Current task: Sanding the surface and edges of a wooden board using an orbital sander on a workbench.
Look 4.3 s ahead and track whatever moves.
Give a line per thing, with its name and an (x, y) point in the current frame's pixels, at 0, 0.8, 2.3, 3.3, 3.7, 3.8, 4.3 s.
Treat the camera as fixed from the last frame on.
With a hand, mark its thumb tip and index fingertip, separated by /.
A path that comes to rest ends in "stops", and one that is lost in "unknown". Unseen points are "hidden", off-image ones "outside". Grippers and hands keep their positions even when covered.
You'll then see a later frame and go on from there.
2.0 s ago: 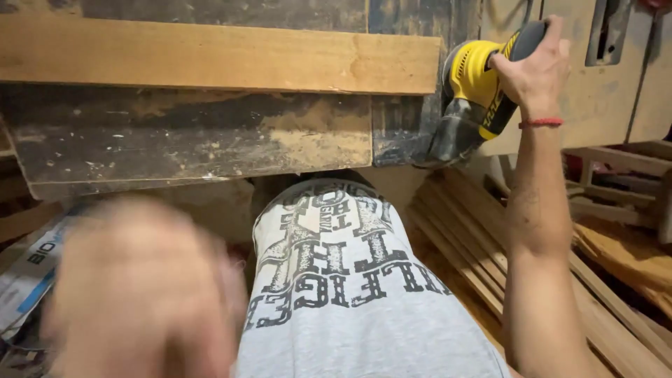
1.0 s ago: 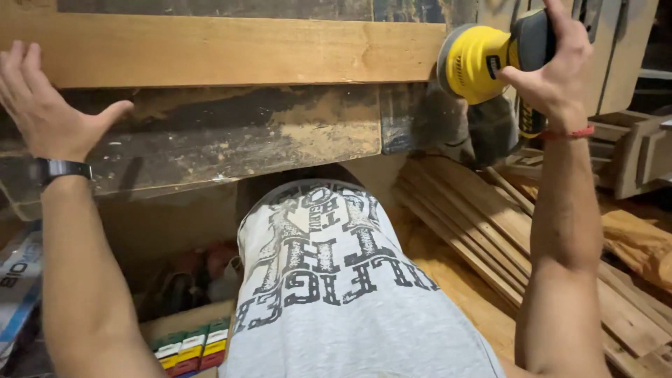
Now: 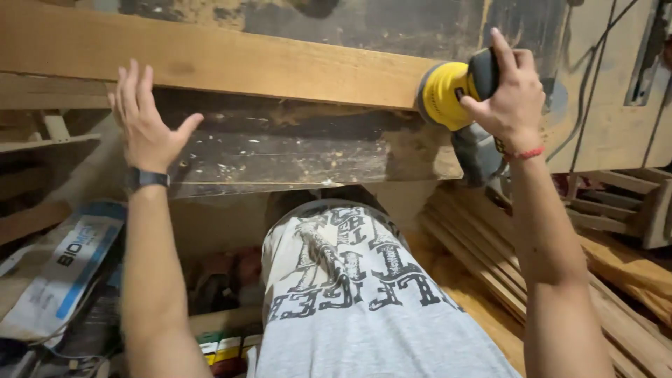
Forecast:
yellow and black orbital sander: (462, 92) (196, 76) (477, 63) (529, 110) (479, 115) (445, 115) (303, 127)
long wooden board: (189, 58) (253, 63) (253, 63) (250, 81) (340, 83) (343, 82) (336, 72)
left hand: (203, 116)/(151, 68) (132, 175)/(97, 164) (217, 155)/(197, 135) (6, 85)/(15, 89) (62, 96)/(57, 90) (71, 101)/(67, 93) (53, 102)/(69, 91)
right hand: (467, 93)/(495, 31) (189, 82)/(157, 10) (478, 60)/(506, 39) (541, 110)/(578, 58) (488, 120)/(511, 62) (454, 124)/(466, 63) (319, 137)/(291, 77)

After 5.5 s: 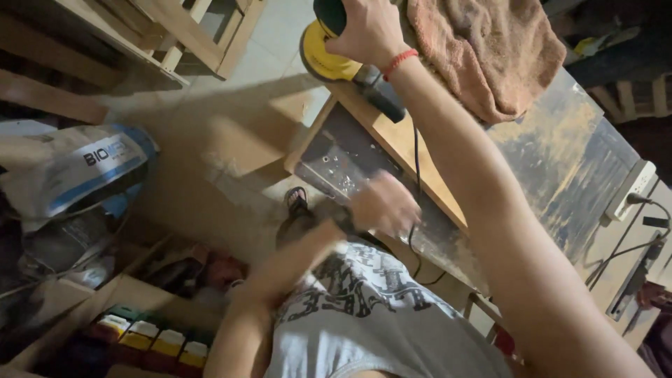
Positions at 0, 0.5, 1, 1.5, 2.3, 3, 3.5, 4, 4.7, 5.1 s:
yellow and black orbital sander: (334, 44) (412, 87) (471, 157) (505, 189) (471, 137) (386, 63) hidden hidden (475, 167) (384, 117)
long wooden board: (430, 173) (430, 173) (430, 173) (430, 173) (430, 173) (430, 173) (430, 173) (430, 173) (464, 182) (463, 170)
left hand: (394, 194)/(404, 195) (454, 259)/(458, 252) (440, 198)/(443, 197) (403, 158)/(404, 155) (414, 159)/(415, 157) (372, 203)/(373, 198) (355, 210)/(355, 205) (354, 163)/(355, 156) (284, 83)/(274, 74) (271, 87)/(285, 73)
right hand: (333, 38)/outside (417, 95)/(418, 36) (473, 176)/(491, 118) (499, 203)/(524, 159) (457, 141)/(483, 96) (387, 52)/(397, 6) unknown

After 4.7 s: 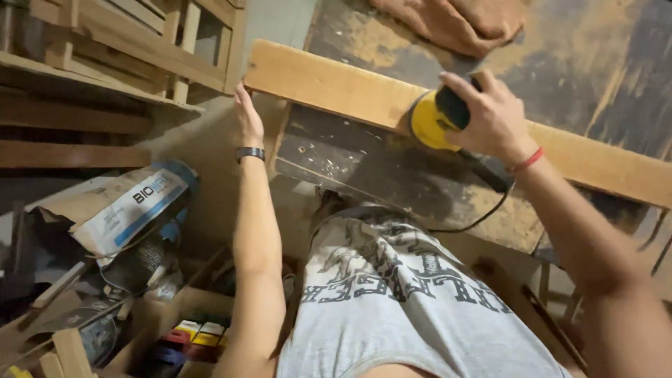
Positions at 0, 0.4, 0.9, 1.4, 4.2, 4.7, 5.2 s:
yellow and black orbital sander: (441, 116) (317, 94) (291, 63) (475, 145) (548, 109) (577, 127) (618, 210)
long wooden board: (472, 131) (462, 119) (462, 127) (450, 119) (388, 90) (401, 83) (397, 132)
left hand: (238, 89)/(236, 82) (222, 98)/(243, 78) (214, 80)/(258, 69) (253, 52)/(245, 66) outside (450, 112)/(463, 90) (398, 144)/(399, 120)
right hand: (448, 128)/(444, 69) (321, 104)/(296, 50) (295, 69)/(275, 18) (471, 161)/(487, 106) (541, 115)/(591, 71) (571, 138)/(621, 95) (614, 217)/(667, 180)

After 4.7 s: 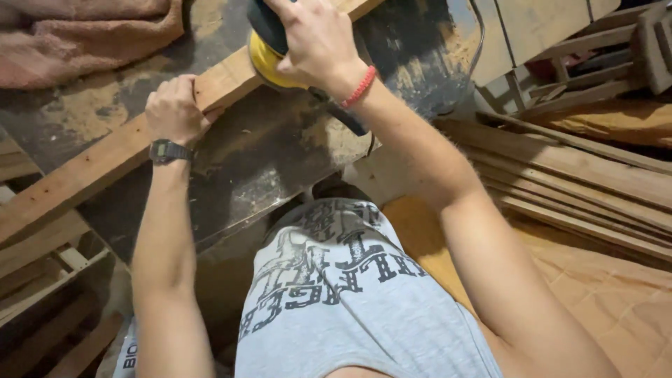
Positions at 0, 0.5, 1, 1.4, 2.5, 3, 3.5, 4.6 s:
yellow and black orbital sander: (273, 47) (382, 74) (426, 47) (280, 96) (309, 99) (296, 99) (282, 98) (365, 58)
long wooden board: (173, 110) (224, 151) (228, 151) (226, 148) (230, 162) (234, 160) (226, 157) (212, 153)
left hand: (214, 109)/(194, 86) (205, 175)/(180, 160) (209, 173)/(180, 158) (216, 171)/(184, 152) (202, 177)/(198, 170) (210, 174)/(199, 167) (215, 166)/(188, 159) (212, 170)/(187, 154)
right hand: (285, 57)/outside (389, 79)/(381, 18) (401, 47)/(405, 41) (266, 92)/(272, 66) (301, 84)/(302, 73) unknown

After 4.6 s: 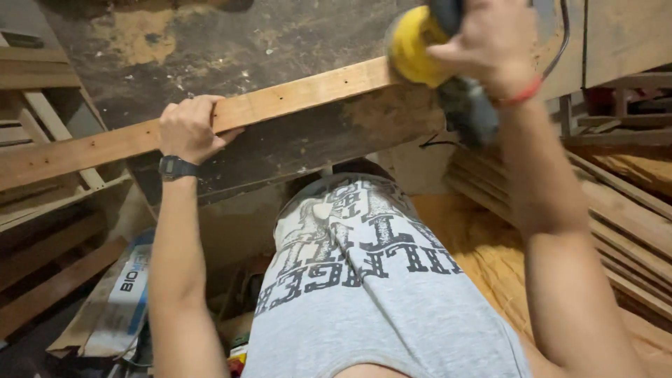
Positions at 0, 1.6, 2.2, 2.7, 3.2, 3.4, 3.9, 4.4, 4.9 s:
yellow and black orbital sander: (430, 44) hidden (266, 112) (105, 158) (221, 110) (263, 92) (297, 92) (222, 136) (252, 106)
long wooden board: (247, 108) (293, 95) (216, 127) (159, 148) (193, 131) (205, 128) (185, 154) (163, 168) (183, 135)
left hand: (241, 125)/(219, 103) (240, 126)/(212, 107) (193, 166)/(135, 131) (135, 220)/(106, 206) (147, 162)/(87, 120) (140, 153)/(108, 128) (155, 164)/(114, 154) (127, 164)/(116, 174) (140, 150)/(112, 135)

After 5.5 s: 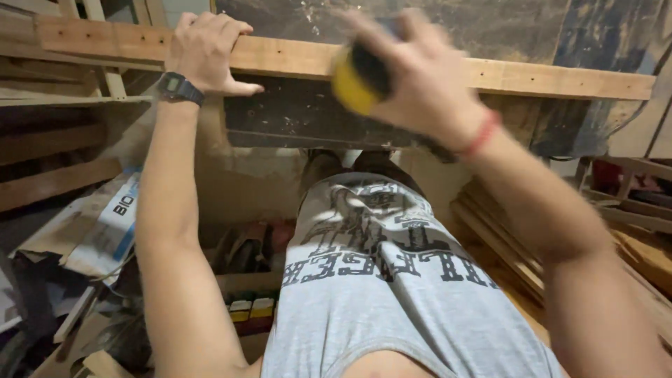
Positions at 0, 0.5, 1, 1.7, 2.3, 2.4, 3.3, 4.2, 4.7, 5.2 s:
yellow and black orbital sander: (364, 76) (408, 71) (389, 78) (368, 89) (549, 102) (552, 102) hidden hidden (549, 82) outside
long wooden board: (326, 61) (344, 61) (349, 60) (384, 58) (369, 53) (371, 52) (379, 40) (445, 57) (481, 57) (511, 62)
left hand: (262, 88)/(247, 31) (232, 50)/(235, 40) (262, 62)/(231, 41) (266, 61)/(237, 33) (262, 61)/(232, 33) (261, 59)/(230, 32) (245, 52)/(224, 12) (296, 79)/(270, 10) (423, 89)/(454, 31) (433, 70)/(435, 36)
right hand: (352, 85)/(347, 23) (403, 82)/(418, 25) (384, 124)/(374, 75) (346, 111)/(334, 95) (537, 96)/(599, 86) (535, 94)/(619, 83) unknown

